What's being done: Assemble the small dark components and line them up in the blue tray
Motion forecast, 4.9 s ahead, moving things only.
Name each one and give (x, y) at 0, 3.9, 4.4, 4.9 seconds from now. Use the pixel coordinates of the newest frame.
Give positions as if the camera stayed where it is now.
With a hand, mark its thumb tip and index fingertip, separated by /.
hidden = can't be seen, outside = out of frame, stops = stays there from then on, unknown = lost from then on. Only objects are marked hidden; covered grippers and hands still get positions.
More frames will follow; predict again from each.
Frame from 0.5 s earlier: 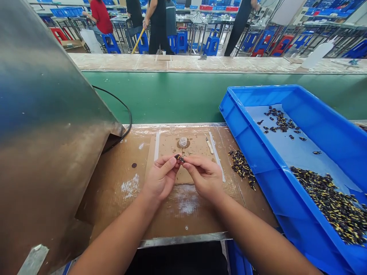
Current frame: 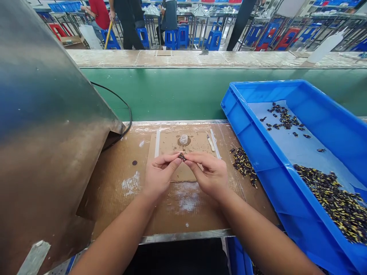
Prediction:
small black and yellow component: hidden hidden (213, 143) (189, 133)
left hand: (181, 160)/(179, 157) outside unknown

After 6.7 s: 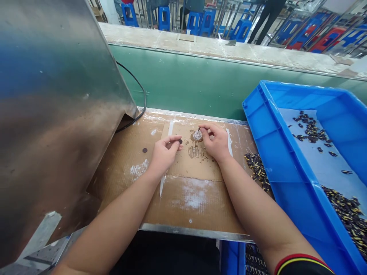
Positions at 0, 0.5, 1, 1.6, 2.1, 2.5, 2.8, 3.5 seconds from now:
dark round cap: (180, 141) (178, 140) (183, 143) (191, 149) (188, 149) (189, 150) (189, 150) (191, 152)
small black and yellow component: (199, 130) (211, 125) (198, 144) (201, 151) (199, 155) (196, 153) stops
left hand: (181, 141)/(181, 138) (181, 140)/(180, 136) (185, 144)/(184, 144) (191, 155)/(190, 152) (188, 152)/(184, 151) (189, 153)/(184, 150) (189, 153)/(185, 151) (192, 155)/(187, 152)
right hand: (203, 129)/(199, 128) (214, 127)/(213, 125) (203, 141)/(201, 138) (205, 150)/(202, 148) (201, 162)/(201, 155) (199, 162)/(197, 158) (198, 161)/(196, 158) (198, 161)/(194, 159)

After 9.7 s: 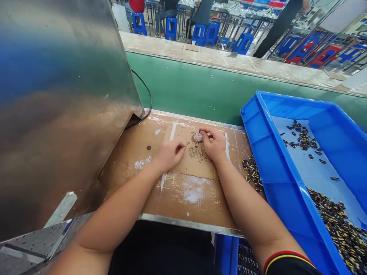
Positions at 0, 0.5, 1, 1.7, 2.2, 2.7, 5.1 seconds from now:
dark round cap: hidden (184, 138) (189, 143) (189, 146) (191, 147) (195, 147) hidden
small black and yellow component: (200, 132) (206, 131) (202, 144) (195, 150) (194, 149) (197, 149) outside
left hand: (185, 150)/(185, 150) (182, 139)/(181, 140) (189, 145)/(186, 144) (189, 148)/(187, 144) (191, 149)/(190, 145) (195, 152)/(193, 146) (192, 153)/(193, 146)
right hand: (203, 132)/(200, 130) (215, 129)/(212, 129) (205, 145)/(204, 142) (197, 158)/(199, 151) (198, 156)/(196, 151) (200, 155)/(196, 152) outside

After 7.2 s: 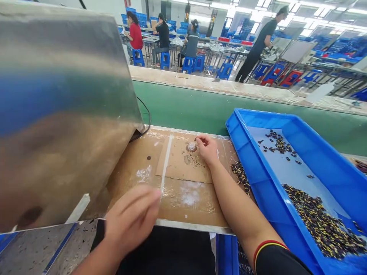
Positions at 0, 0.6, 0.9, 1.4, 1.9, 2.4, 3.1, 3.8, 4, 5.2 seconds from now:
dark round cap: hidden (178, 150) (179, 150) (182, 152) (186, 152) (184, 152) (186, 153) (190, 152) (190, 152) outside
small black and yellow component: (196, 140) (193, 141) (194, 141) (191, 153) (193, 153) (191, 154) (189, 154) (191, 154) (191, 154) outside
left hand: (161, 191)/(163, 186) (180, 150)/(179, 148) (180, 149)/(178, 149) (183, 151)/(181, 150) (187, 156)/(186, 154) (185, 153)/(182, 153) (188, 154)/(185, 152) (189, 157)/(188, 152) (189, 158)/(189, 152) unknown
right hand: (196, 138)/(196, 138) (195, 141)/(192, 140) (195, 141)/(195, 140) (193, 150)/(193, 149) (196, 152)/(195, 153) (193, 160)/(193, 153) (192, 160)/(190, 155) (193, 159)/(190, 155) (194, 158)/(190, 155) outside

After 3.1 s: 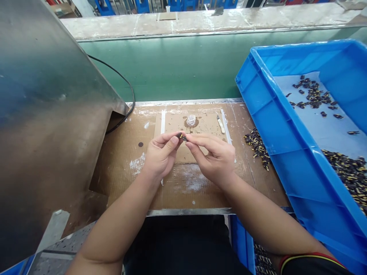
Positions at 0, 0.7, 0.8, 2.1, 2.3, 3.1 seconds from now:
dark round cap: (179, 136) (185, 134) (185, 134) outside (294, 273) hidden
small black and yellow component: (183, 137) (187, 136) (187, 135) outside (294, 273) hidden
right hand: (189, 145)/(184, 139) (191, 142)/(184, 139) (192, 141)/(185, 139) (300, 274)/outside (291, 270)/(295, 270) outside

